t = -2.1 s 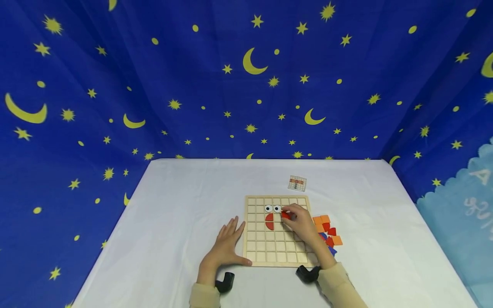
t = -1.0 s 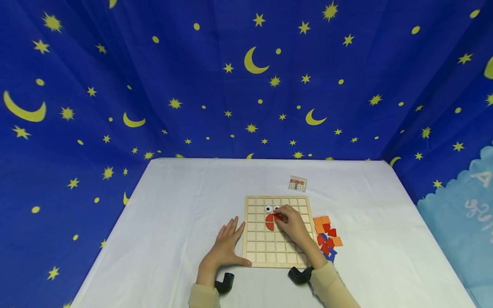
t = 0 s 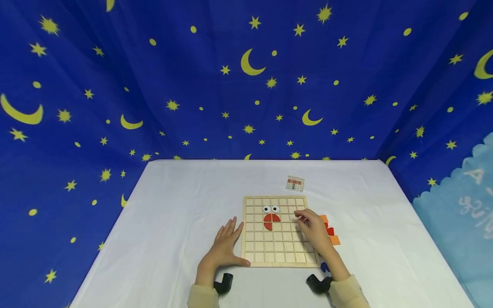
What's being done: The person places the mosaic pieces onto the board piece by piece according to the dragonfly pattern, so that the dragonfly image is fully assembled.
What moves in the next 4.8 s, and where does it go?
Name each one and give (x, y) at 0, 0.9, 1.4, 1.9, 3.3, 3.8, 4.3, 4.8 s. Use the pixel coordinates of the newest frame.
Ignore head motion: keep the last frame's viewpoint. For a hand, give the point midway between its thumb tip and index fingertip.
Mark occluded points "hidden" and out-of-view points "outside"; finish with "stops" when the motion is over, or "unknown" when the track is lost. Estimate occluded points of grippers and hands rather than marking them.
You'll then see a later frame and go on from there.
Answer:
right hand: (294, 217) (324, 223) (322, 225) (320, 228) (321, 227) (324, 223) (325, 223) (319, 221)

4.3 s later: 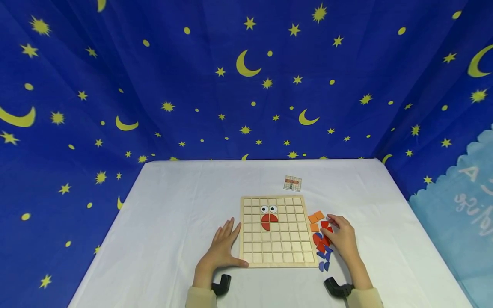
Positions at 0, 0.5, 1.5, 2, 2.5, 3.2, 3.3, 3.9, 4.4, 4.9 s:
red quarter-circle piece: (324, 224) (320, 222) (282, 223) (276, 224) stops
right hand: (323, 222) (317, 221) (279, 222) (273, 223) (271, 224) (290, 216) (294, 216) (318, 216) stops

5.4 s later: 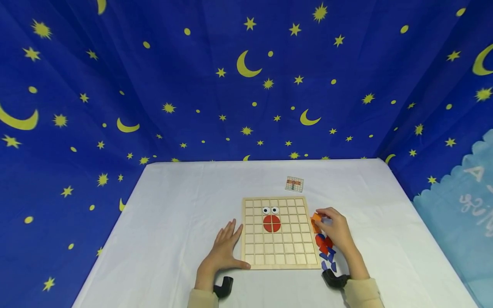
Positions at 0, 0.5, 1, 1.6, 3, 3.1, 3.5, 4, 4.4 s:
orange square piece: (317, 217) (300, 218) (291, 218) (285, 218) stops
right hand: (314, 217) (297, 218) (287, 217) (281, 218) (314, 216) stops

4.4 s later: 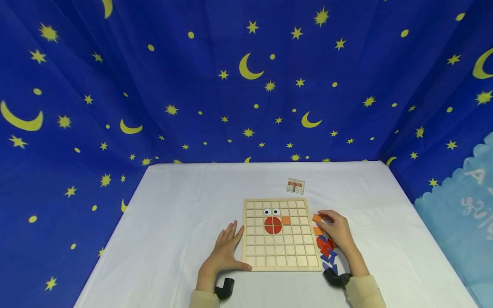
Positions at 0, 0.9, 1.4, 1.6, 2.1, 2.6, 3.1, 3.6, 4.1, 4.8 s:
orange square piece: (317, 218) (299, 221) (288, 228) stops
orange square piece: (318, 231) (318, 231) (318, 231) (318, 231) (318, 231) (318, 231) (318, 231) (318, 228) (317, 228) (303, 222)
right hand: (316, 218) (298, 222) (286, 227) (285, 228) (285, 228) (307, 223) (319, 225) (317, 226) (316, 227) (301, 222)

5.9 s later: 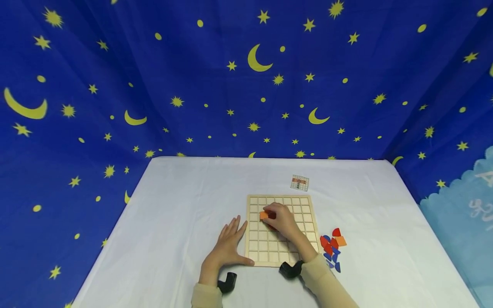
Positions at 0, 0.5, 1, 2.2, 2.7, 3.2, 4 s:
orange square piece: (341, 241) (341, 241) (341, 241) (341, 241) (344, 244) (329, 230) (268, 223)
right hand: (261, 215) (259, 216) (274, 215) (336, 237) (340, 241) (324, 227) (263, 222)

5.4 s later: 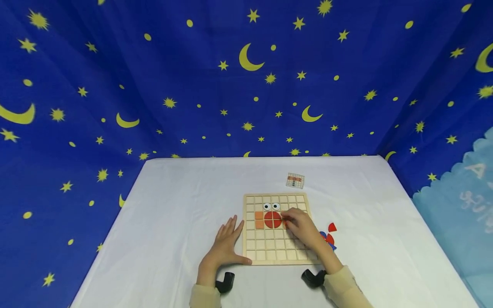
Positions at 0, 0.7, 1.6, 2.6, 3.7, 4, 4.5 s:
red quarter-circle piece: (332, 228) (333, 227) (332, 227) (295, 213) stops
right hand: (281, 218) (328, 226) (329, 227) (290, 213) (321, 221) (326, 234) (326, 238)

